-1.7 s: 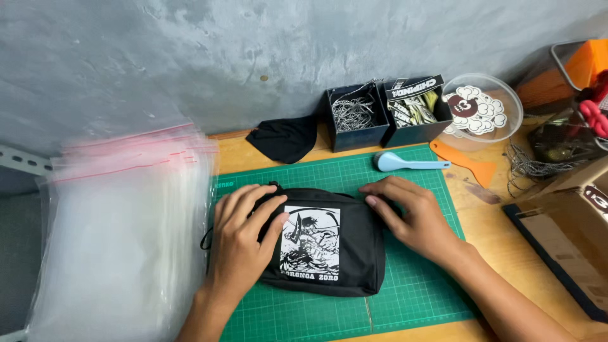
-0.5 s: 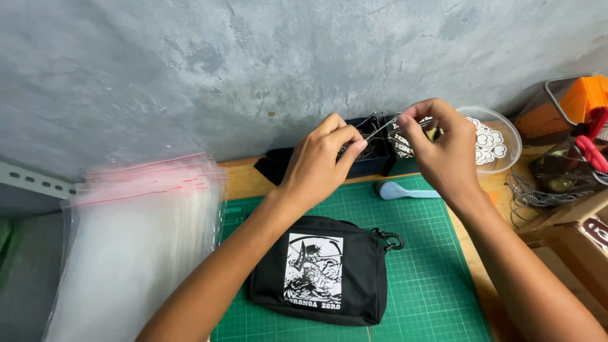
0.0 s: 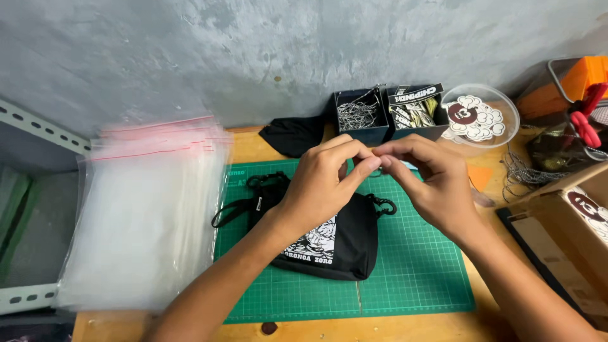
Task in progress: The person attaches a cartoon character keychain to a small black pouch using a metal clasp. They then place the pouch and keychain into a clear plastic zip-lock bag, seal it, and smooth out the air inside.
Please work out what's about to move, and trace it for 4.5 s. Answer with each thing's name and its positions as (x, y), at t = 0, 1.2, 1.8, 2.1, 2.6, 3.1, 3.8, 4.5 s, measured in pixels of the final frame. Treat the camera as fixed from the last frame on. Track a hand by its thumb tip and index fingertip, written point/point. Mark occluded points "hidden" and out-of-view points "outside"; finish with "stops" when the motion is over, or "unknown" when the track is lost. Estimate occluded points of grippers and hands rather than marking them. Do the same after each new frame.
black pouch with white print: (315, 236) (301, 234) (300, 234) (299, 233) (292, 236) (291, 238) (289, 236) (287, 234)
metal ball chain: (374, 156) hidden hidden (368, 210) (359, 220) (344, 226) (355, 213) (354, 220)
left hand: (378, 158)/(372, 167) (370, 246)/(355, 234) (364, 243)/(359, 241) (360, 248)/(357, 242) (360, 229)/(352, 219) (357, 231)/(348, 225) (350, 226)/(347, 227) (348, 219)/(348, 223)
right hand: (380, 158)/(377, 153) (371, 229)/(371, 223) (370, 231)/(370, 231) (373, 221)/(370, 219) (364, 217)/(364, 218) (361, 222)/(361, 220) (367, 212)/(361, 206) (360, 219)/(352, 219)

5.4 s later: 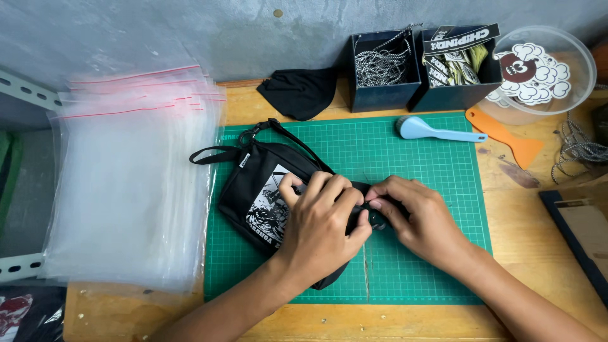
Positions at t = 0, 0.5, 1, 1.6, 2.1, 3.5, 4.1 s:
black pouch with white print: (288, 211) (288, 210) (288, 210) (289, 211) (282, 211) (272, 202) (286, 200)
metal ball chain: (365, 204) (365, 202) (366, 201) (362, 198) (369, 196) (401, 185) (450, 160)
left hand: (363, 210)/(357, 206) (359, 207)/(354, 205) (357, 205)/(350, 204) (357, 198)/(351, 202) (363, 196)/(361, 197) (399, 194)/(407, 190) (440, 156)/(442, 158)
right hand: (371, 201)/(369, 202) (368, 201)/(367, 202) (375, 201)/(369, 184) (365, 198)/(362, 195) (375, 192)/(373, 189) (408, 183)/(407, 183) (521, 97)/(519, 95)

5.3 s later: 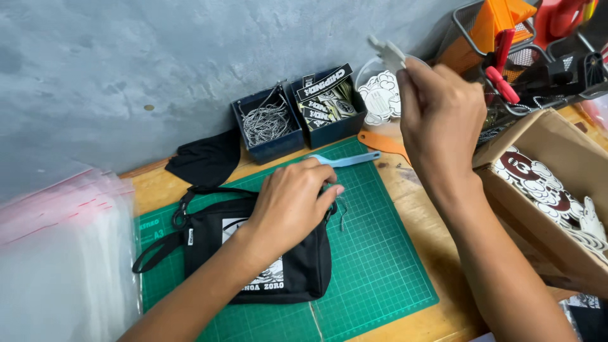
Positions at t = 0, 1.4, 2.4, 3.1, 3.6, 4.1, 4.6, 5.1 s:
metal ball chain: (341, 209) (300, 244) (296, 244) (295, 243) (295, 243) (296, 242) (300, 235) (284, 239)
cartoon skull and crossbones tag: (388, 53) (329, 234) (325, 236) (319, 240) (317, 245) (306, 249) (302, 251) (281, 261)
left hand: (342, 189)/(332, 185) (281, 233)/(285, 232) (285, 236)/(287, 234) (285, 236)/(288, 234) (288, 239)/(290, 238) (289, 240)/(292, 236) (286, 240)/(287, 230) (274, 230)/(276, 242)
right hand: (405, 72)/(405, 87) (327, 221)/(312, 200) (325, 222)/(313, 208) (320, 226)/(306, 208) (317, 231)/(305, 213) (317, 230)/(309, 214) (318, 236)/(315, 217) (329, 270)/(315, 258)

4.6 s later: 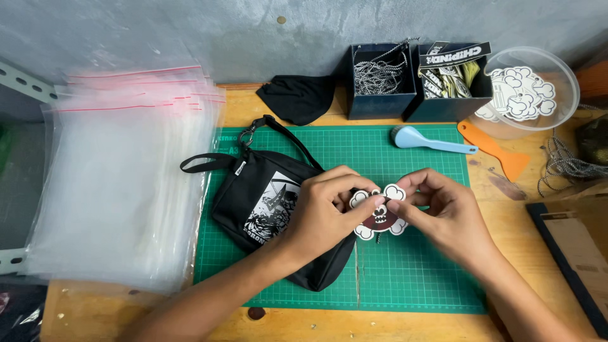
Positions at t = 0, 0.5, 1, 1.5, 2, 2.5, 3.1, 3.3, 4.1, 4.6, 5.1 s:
metal ball chain: (381, 198) (372, 194) (387, 210) (362, 205) (332, 190) (335, 194) (337, 199) (337, 200) (349, 198) (348, 198) (346, 194)
cartoon skull and crossbones tag: (379, 213) (363, 213) (344, 234) (348, 241) (331, 222) (335, 220) (337, 222) (336, 221) (337, 230) (340, 229) (336, 220)
left hand: (374, 196)/(378, 186) (366, 181)/(363, 194) (354, 210)/(354, 217) (351, 204)/(363, 201) (324, 189)/(330, 182) (330, 191)/(333, 191) (336, 201)/(335, 203) (339, 209)/(338, 209) (342, 203)/(350, 195) (347, 212)/(351, 206) (339, 198)/(341, 195)
right hand: (393, 207)/(395, 188) (391, 243)/(380, 227) (404, 213)/(404, 217) (370, 202)/(369, 203) (335, 191)/(336, 191) (340, 188)/(338, 181) (342, 200)/(339, 201) (344, 200)/(343, 201) (357, 191)/(356, 194) stops

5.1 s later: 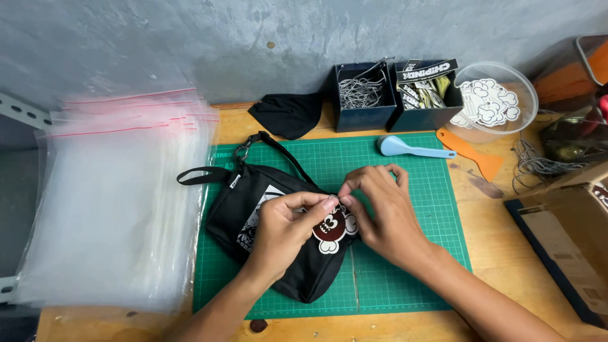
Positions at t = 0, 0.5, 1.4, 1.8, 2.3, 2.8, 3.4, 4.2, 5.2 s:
black pouch with white print: (275, 231) (275, 231) (275, 231) (275, 231) (275, 231) (275, 231) (275, 231) (270, 230) (297, 234)
metal ball chain: (337, 199) (330, 200) (322, 203) (323, 203) (326, 206) (323, 207) (318, 203) (332, 230) (332, 230)
cartoon skull and crossbones tag: (330, 225) (319, 224) (308, 223) (306, 225) (306, 226) (302, 224) (300, 225) (292, 226) (315, 245)
left hand: (331, 204)/(333, 201) (328, 201)/(332, 197) (330, 205)/(333, 201) (328, 207)/(330, 203) (324, 203)/(338, 197) (327, 209)/(330, 203) (323, 204)/(323, 191) (275, 194)/(273, 165) (279, 177)/(265, 150)
right hand: (343, 197)/(345, 196) (342, 195)/(341, 197) (331, 204)/(335, 203) (333, 208)/(338, 214) (341, 208)/(346, 216) (336, 209)/(342, 218) (333, 208)/(338, 215) (323, 226)/(323, 197) (341, 196)/(335, 176)

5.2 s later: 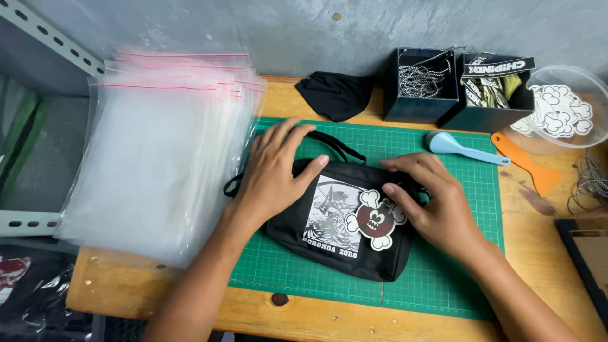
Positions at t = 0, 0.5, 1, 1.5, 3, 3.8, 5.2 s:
black pouch with white print: (337, 219) (339, 230) (351, 242) (358, 247) (352, 242) (361, 221) (361, 221)
clear zip-lock bag: (150, 169) (150, 169) (150, 169) (150, 169) (150, 169) (150, 169) (198, 171)
left hand: (324, 158)/(312, 129) (343, 174)/(340, 176) (323, 185)/(324, 179) (337, 181)/(335, 181) (329, 173)/(311, 195) (305, 160)/(297, 171) (172, 181)/(192, 188)
right hand: (386, 187)/(383, 166) (379, 192)/(377, 163) (385, 193)/(373, 184) (391, 190)/(381, 186) (402, 181)/(387, 190) (408, 158)/(401, 153) (323, 104)/(325, 90)

